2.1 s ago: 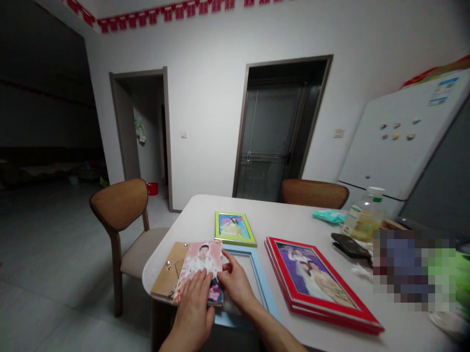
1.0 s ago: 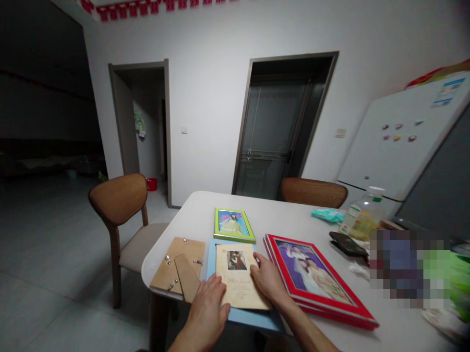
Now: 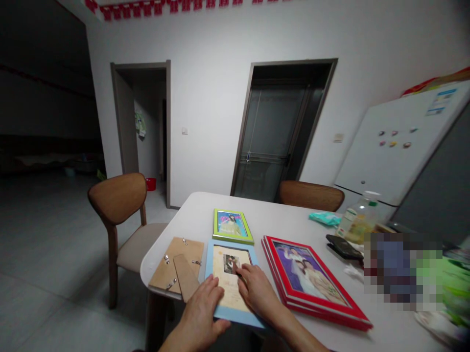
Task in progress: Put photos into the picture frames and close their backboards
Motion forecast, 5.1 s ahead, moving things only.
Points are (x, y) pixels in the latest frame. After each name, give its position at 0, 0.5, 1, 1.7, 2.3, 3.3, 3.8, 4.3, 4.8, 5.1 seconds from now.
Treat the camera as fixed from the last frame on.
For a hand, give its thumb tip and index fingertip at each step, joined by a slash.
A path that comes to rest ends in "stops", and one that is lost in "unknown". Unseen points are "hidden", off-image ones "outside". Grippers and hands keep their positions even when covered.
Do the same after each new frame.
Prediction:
brown backboard with stand: (178, 267) (179, 267) (177, 265) (237, 277) (235, 272) (234, 277) (234, 278) (232, 276) (233, 273) (231, 281)
left hand: (225, 327)/(225, 295) (195, 319)/(202, 281) (165, 292)/(170, 269) (232, 309)/(231, 290) (228, 324)/(227, 301) (228, 324)/(227, 295) (228, 326)/(227, 298) (227, 326)/(226, 289) (228, 325)/(227, 287) (227, 330)/(227, 292)
right hand: (241, 279)/(235, 271) (225, 280)/(221, 275) (181, 290)/(180, 266) (254, 302)/(243, 287) (241, 313)/(230, 301) (249, 277)/(244, 273) (251, 267)/(248, 274) (235, 272)/(230, 274) (223, 267)/(219, 269) (225, 248)/(227, 253)

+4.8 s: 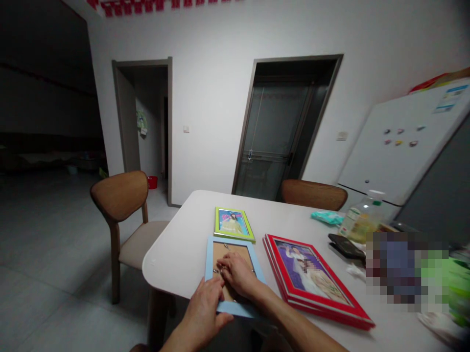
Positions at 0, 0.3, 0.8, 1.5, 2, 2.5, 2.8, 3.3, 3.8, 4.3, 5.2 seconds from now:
light blue picture frame: (234, 277) (234, 279) (234, 277) (298, 252) (310, 267) (303, 256) stops
pink photo with cream backing sheet: hidden hidden hidden (298, 250) (310, 266) (303, 254) (305, 257) stops
lime green picture frame: (234, 223) (234, 223) (234, 223) (234, 223) (234, 223) (234, 223) (234, 221) (234, 247) (239, 265) (224, 248) (227, 266)
blue photo of woman with cream backing sheet: (234, 222) (234, 222) (234, 222) (234, 222) (234, 222) (234, 222) (233, 221) (234, 246) (238, 264) hidden hidden
brown backboard with stand: hidden hidden hidden hidden hidden hidden hidden hidden hidden (224, 251) (226, 265)
left hand: (228, 321)/(228, 284) (227, 326)/(228, 289) (240, 330)/(241, 298) (283, 266)/(266, 245) (299, 306)/(293, 275) (281, 284)/(271, 256) (238, 266)/(235, 249) (247, 302)/(241, 267) (260, 327)/(257, 288) (215, 251)/(210, 232) (206, 299)/(206, 281)
right hand: (223, 264)/(219, 266) (226, 246)/(228, 250) (234, 239)/(234, 244) (320, 255)/(310, 241) (339, 274)/(328, 266) (317, 251)/(315, 244) (241, 241)/(238, 230) (250, 272)/(238, 258) (266, 275)/(259, 262) (246, 259)/(239, 250) (224, 291)/(219, 285)

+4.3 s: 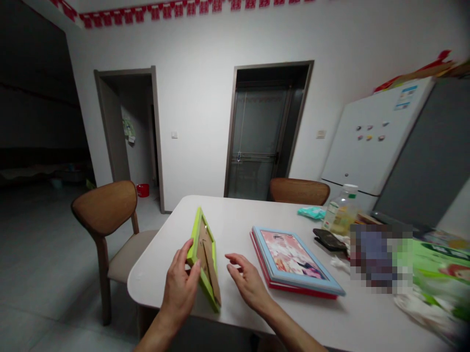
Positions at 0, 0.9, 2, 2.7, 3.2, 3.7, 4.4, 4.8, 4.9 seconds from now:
lime green picture frame: (205, 256) (212, 273) (208, 277) (203, 277) (210, 277) (211, 293) (211, 293) (211, 293) (213, 279)
brown backboard with stand: (207, 258) (208, 268) (208, 275) (206, 275) (210, 275) (200, 265) (195, 272) (185, 270) (174, 269)
left hand: (198, 260)/(193, 240) (195, 310)/(195, 290) (199, 317)/(197, 298) (198, 317)/(199, 292) (204, 319)/(206, 303) (193, 273)/(193, 262) (191, 269)/(186, 262) (175, 269)/(174, 272) (166, 268)/(165, 270)
right hand: (231, 264)/(225, 255) (212, 299)/(207, 293) (232, 267)/(227, 269) (208, 250)/(210, 253) (219, 281)/(220, 273) (210, 265)/(209, 256) (220, 266)/(217, 270) (227, 263)/(226, 267) (234, 267)/(234, 262)

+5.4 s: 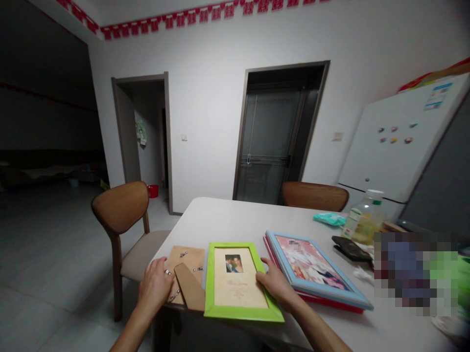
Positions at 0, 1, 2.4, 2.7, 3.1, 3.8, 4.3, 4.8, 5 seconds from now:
lime green picture frame: (238, 278) (242, 286) stops
blue photo of woman with cream backing sheet: (238, 277) (201, 277) (245, 277) (247, 281) (242, 280) (243, 282) (243, 282) hidden hidden
brown backboard with stand: (183, 275) (177, 274) (177, 274) (177, 274) (177, 274) (182, 274) (220, 276) (237, 282) (234, 281)
left hand: (174, 273)/(174, 260) (178, 288)/(178, 271) (214, 280)/(207, 265) (229, 320)/(232, 294) (232, 323)/(236, 304) (165, 303)/(168, 280) (217, 301)/(215, 279) (232, 313)/(233, 296) (236, 326)/(236, 301)
right hand: (260, 274)/(259, 257) (264, 282)/(262, 268) (259, 270)/(249, 256) (259, 271)/(248, 260) (254, 269)/(252, 268) (181, 306)/(187, 284) (246, 297)/(234, 280) (254, 301)/(244, 289) (251, 296)/(243, 288)

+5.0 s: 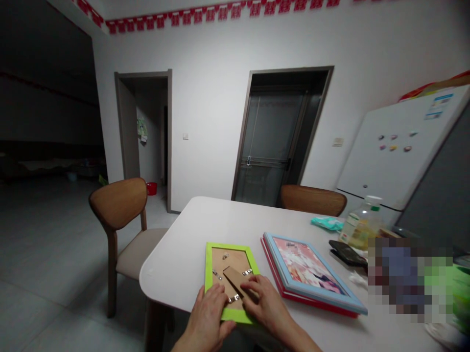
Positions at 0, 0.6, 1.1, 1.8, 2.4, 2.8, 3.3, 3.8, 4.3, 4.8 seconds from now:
lime green picture frame: (233, 280) (232, 281) (232, 280) (234, 285) (231, 282) (227, 282) (230, 285) (231, 290) (238, 280) (232, 291)
brown backboard with stand: (232, 278) (232, 278) (233, 279) (233, 283) (228, 280) (222, 280) (227, 284) (228, 289) (267, 283) (240, 287)
left hand: (231, 324)/(231, 299) (223, 326)/(226, 295) (223, 323)/(224, 290) (222, 326)/(224, 292) (220, 327)/(223, 292) (221, 327)/(224, 292) (219, 334)/(223, 298) (224, 340)/(227, 305) (219, 316)/(235, 296) (224, 322)/(236, 312)
right hand: (246, 295)/(239, 287) (237, 307)/(230, 306) (236, 319)/(228, 311) (252, 276)/(250, 283) (224, 273)/(224, 281) (218, 275)/(219, 287) (223, 255)/(224, 257) (226, 247)/(229, 250) (252, 259)/(247, 261) (226, 255)/(227, 257)

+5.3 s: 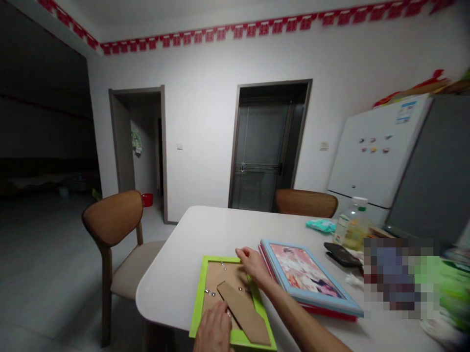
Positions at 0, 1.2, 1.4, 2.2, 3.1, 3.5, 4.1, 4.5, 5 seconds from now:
light blue picture frame: (303, 272) (303, 272) (301, 292) (241, 241) stops
lime green picture frame: (229, 298) (304, 269) (294, 265) (233, 236) (233, 236) (230, 235) (229, 245) (239, 299) (241, 308)
blue photo of woman with cream backing sheet: hidden (305, 265) (295, 262) (233, 233) (233, 233) (229, 234) (231, 245) hidden hidden
brown backboard with stand: (229, 296) hidden hidden hidden hidden hidden hidden (238, 296) (241, 305)
stack of red picture frames: (310, 309) (310, 309) (300, 303) (235, 257) stops
left hand: (223, 347)/(232, 315) (298, 295)/(282, 270) (280, 295)/(267, 265) unknown
right hand: (240, 248)/(239, 257) (330, 269)/(323, 271) (323, 273)/(311, 269) unknown

